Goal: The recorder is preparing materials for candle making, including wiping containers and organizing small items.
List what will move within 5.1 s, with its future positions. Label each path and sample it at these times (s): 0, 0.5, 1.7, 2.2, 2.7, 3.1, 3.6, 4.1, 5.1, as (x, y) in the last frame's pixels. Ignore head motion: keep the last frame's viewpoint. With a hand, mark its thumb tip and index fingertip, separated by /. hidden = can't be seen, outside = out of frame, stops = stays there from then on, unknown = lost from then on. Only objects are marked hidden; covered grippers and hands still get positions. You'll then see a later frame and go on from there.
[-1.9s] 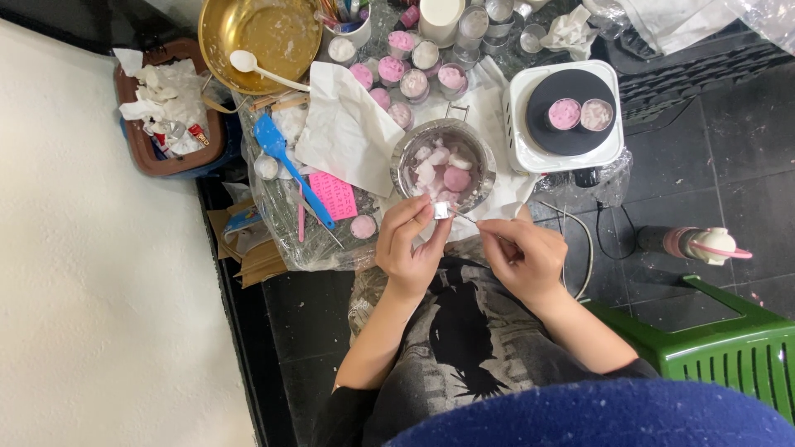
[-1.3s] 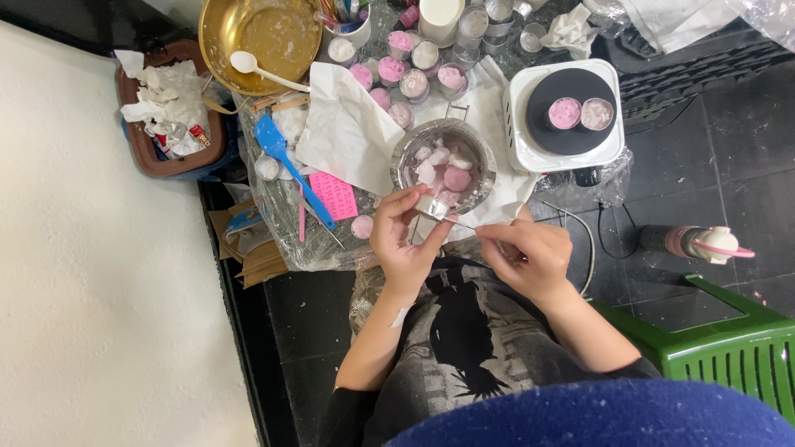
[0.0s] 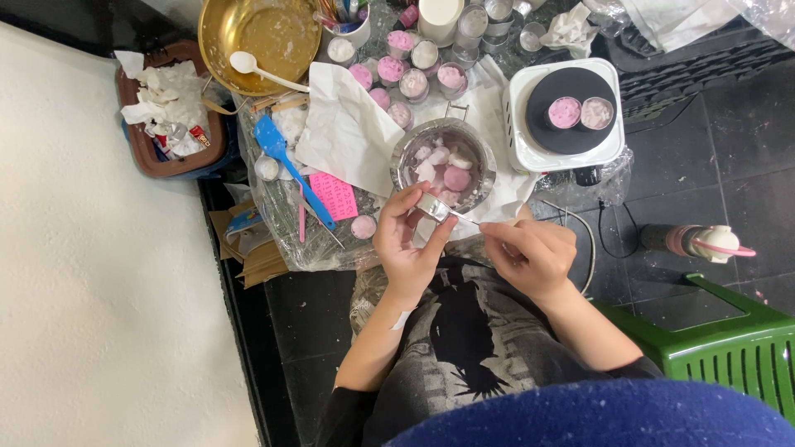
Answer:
small metal tealight tin with wax residue: (434, 207) (430, 210) (427, 216) (432, 217) (437, 210) (435, 211) (429, 205) (319, 205) (340, 205)
thin metal tool with pink handle: (470, 221) (466, 221) (462, 225) (465, 222) (470, 211) (467, 218) (470, 209) (475, 197) (485, 186)
left hand: (453, 222)/(421, 191) (451, 224)/(417, 195) (446, 224)/(412, 197) (451, 225)/(420, 198) (456, 220)/(428, 192) (453, 219)/(423, 195) (447, 217)/(421, 190) (331, 211)/(307, 192) (352, 213)/(331, 194)
right hand: (491, 227)/(488, 227) (487, 227)/(485, 227) (483, 231)/(479, 228) (484, 227)/(483, 227) (488, 219)/(487, 218) (480, 227)/(483, 222) (487, 213)/(489, 208) (486, 199)/(487, 191) (497, 197)/(499, 189)

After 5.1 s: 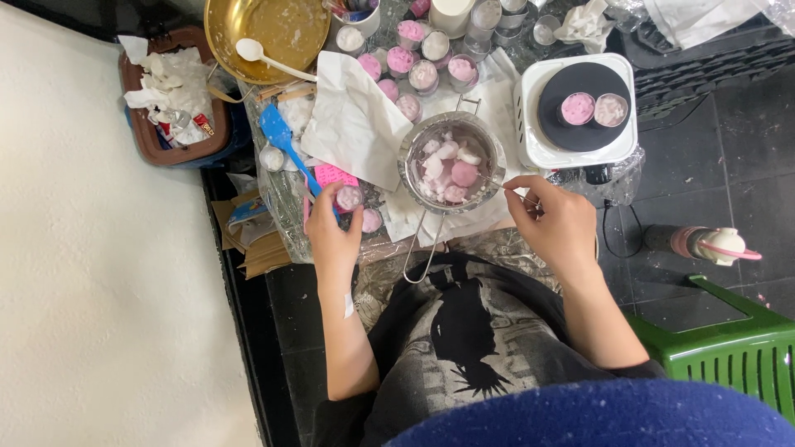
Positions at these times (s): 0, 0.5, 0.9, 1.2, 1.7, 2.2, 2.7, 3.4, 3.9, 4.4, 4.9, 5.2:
thin metal tool with pink handle: (496, 183) (491, 195) (489, 205) (486, 198) (497, 183) (499, 192) (487, 196) (466, 210) (477, 193) (466, 206) (480, 192) (476, 192)
left hand: (360, 206)/(339, 185) (431, 206)/(425, 185) (459, 197)/(454, 191) (448, 192)/(442, 189) (413, 205)/(401, 191) (455, 230)/(446, 214) (455, 226)/(442, 204) (457, 224)/(446, 203) (459, 222)/(447, 207) (459, 223)/(447, 200) (458, 221)/(445, 198) (459, 220)/(447, 206)
right hand: (508, 194)/(511, 186) (500, 198)/(502, 189) (498, 210)/(500, 200) (497, 208)/(497, 197) (512, 198)/(508, 187) (513, 203)/(509, 191) (500, 206)/(497, 197) (484, 213)/(480, 203) (492, 203)/(490, 196) (485, 208)/(481, 200) (500, 203)/(493, 193) (499, 209)/(489, 194)

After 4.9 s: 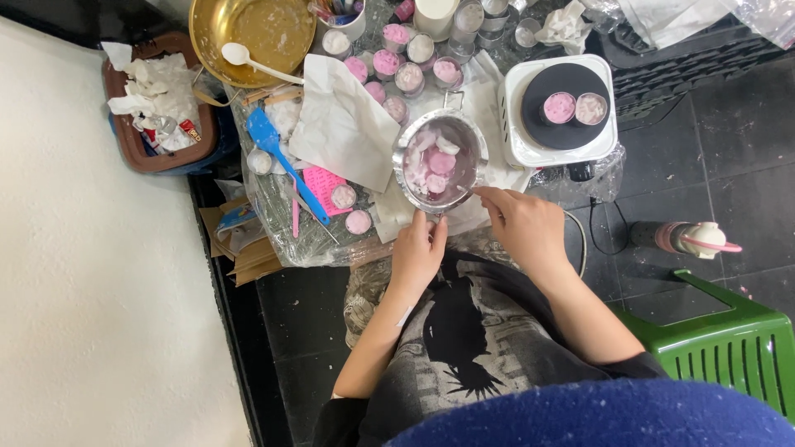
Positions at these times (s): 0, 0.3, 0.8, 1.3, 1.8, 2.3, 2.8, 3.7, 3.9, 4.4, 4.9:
tealight tin with pink wax: (358, 222) (358, 222) (358, 222) (358, 222) (358, 222) (358, 222) (356, 220) (353, 215) (387, 212) (440, 216) (337, 200)
thin metal tool with pink handle: (466, 190) (462, 191) (451, 204) (465, 199) (473, 203) (477, 193) (478, 197) (503, 198) (507, 204) (500, 200) (500, 186)
left hand: (445, 220)/(432, 197) (446, 219)/(434, 205) (447, 219)/(435, 210) (441, 229)/(417, 217) (445, 202)/(462, 188) (449, 194)/(447, 185) (420, 208)/(416, 185) (371, 223)/(333, 197) (400, 226)/(372, 194) (447, 233)/(417, 186) (352, 210)/(316, 185)
right hand: (485, 200)/(479, 191) (485, 207)/(475, 192) (470, 212)/(461, 202) (471, 203)/(475, 195) (477, 206)/(478, 199) (494, 202)/(496, 197) (485, 204)/(487, 195) (497, 195)/(475, 197) (501, 197)/(477, 208) (461, 214)/(471, 201) (487, 185)/(479, 178)

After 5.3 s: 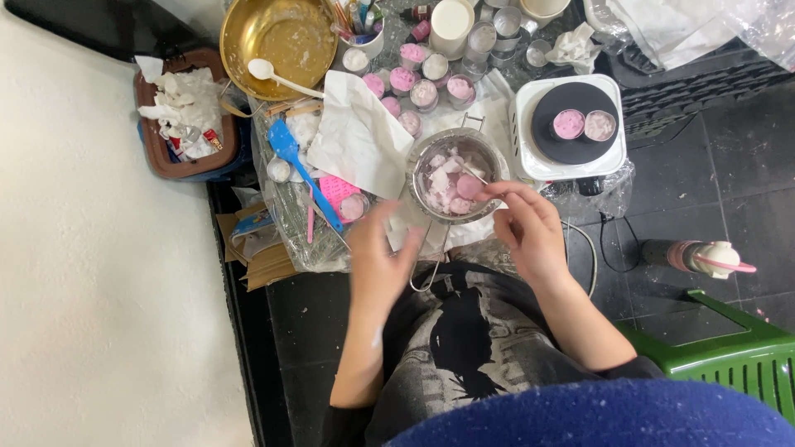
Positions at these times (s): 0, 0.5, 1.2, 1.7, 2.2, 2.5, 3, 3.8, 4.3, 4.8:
tealight tin with white wax: hidden hidden (338, 102) (338, 102) (338, 102) (338, 102) (339, 106) (447, 180) (451, 196) (444, 190)
thin metal tool with pink handle: (479, 180) (450, 129) (424, 107) (431, 137) (456, 141) (447, 151) (436, 163) (466, 204) (481, 176) (482, 183)
white paper towel sheet: (359, 134) (359, 134) (380, 79) (326, 109) outside stops
left hand: (420, 233)/(396, 203) (398, 235)/(394, 234) (397, 208)/(370, 189) (304, 129)/(293, 107) (342, 128)/(328, 107) (343, 110)/(331, 92) (345, 120)/(344, 122) (444, 204)/(442, 192) (464, 210)/(445, 173) (465, 201)/(440, 170)
right hand: (508, 198)/(490, 189) (465, 154)/(449, 145) (409, 106)/(412, 96) (415, 144)/(411, 135) (472, 160)/(462, 161) (471, 172)/(465, 173) (458, 181)/(454, 184) (464, 189)/(452, 165) (482, 197)/(468, 193) (493, 189)/(491, 182)

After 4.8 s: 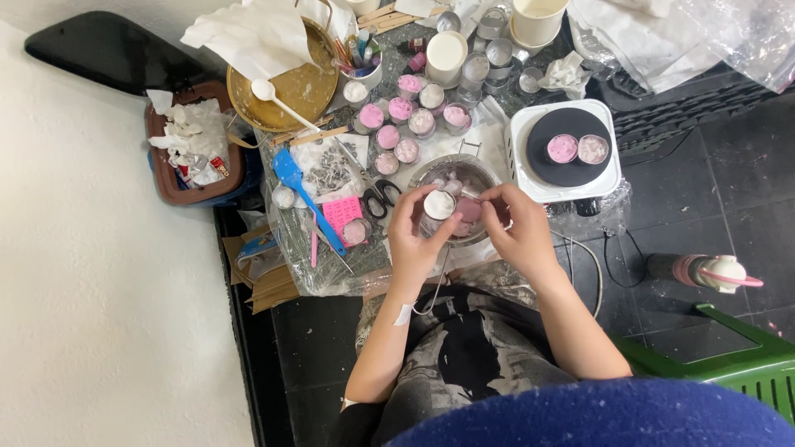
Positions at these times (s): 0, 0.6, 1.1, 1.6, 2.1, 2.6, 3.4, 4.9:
tealight tin with white wax: (439, 206) (452, 213) (452, 216) (454, 218) (446, 208) (443, 204) (452, 214) (445, 206)
left hand: (459, 216)/(435, 188) (469, 228)/(449, 190) (469, 232)/(454, 193) (470, 235)/(455, 196) (460, 227)/(442, 186) (454, 221)/(440, 179) (468, 233)/(457, 193) (452, 218)/(449, 191)
right hand: (486, 204)/(484, 197) (469, 215)/(467, 201) (472, 213)/(470, 204) (472, 211)/(470, 202) (479, 209)/(475, 198) (475, 210)/(476, 200) (475, 206)/(467, 201) (481, 201)/(481, 193)

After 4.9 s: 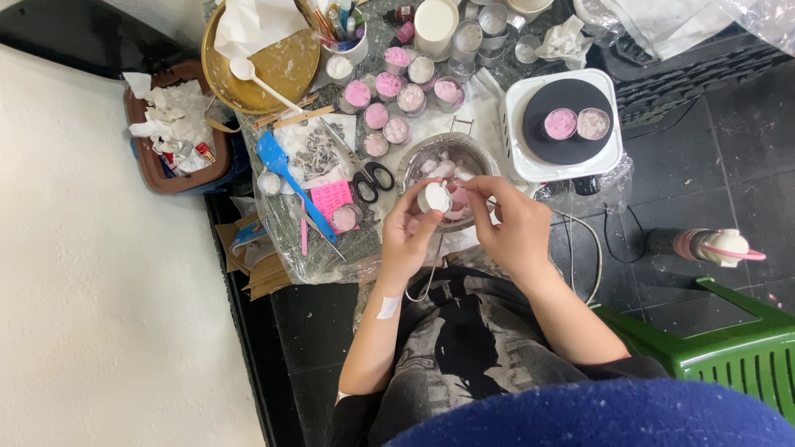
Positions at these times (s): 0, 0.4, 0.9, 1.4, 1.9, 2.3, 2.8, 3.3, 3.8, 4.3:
tealight tin with white wax: (435, 197) (439, 203) (436, 207) (437, 210) (440, 209) (443, 213) (447, 214) (449, 212) (449, 211) (435, 206)
thin metal tool with pink handle: (457, 184) (455, 193) (451, 198) (454, 202) (460, 200) (458, 202) (457, 202) (461, 201) (462, 199) (459, 186)
left hand: (442, 211)/(439, 181) (451, 220)/(442, 181) (442, 222)/(441, 188) (441, 227)/(443, 191) (441, 228)/(443, 192) (451, 232)/(449, 193) (459, 235)/(450, 190) (458, 231)/(454, 191) (451, 227)/(450, 189) (439, 223)/(434, 187)
right hand: (471, 193)/(471, 184) (462, 197)/(460, 188) (465, 199)/(458, 195) (463, 203)/(460, 198) (471, 200)/(469, 195) (468, 204)/(463, 201) (473, 206)/(462, 202) (469, 203)/(471, 206) (470, 201)/(472, 202) (473, 188)/(473, 185)

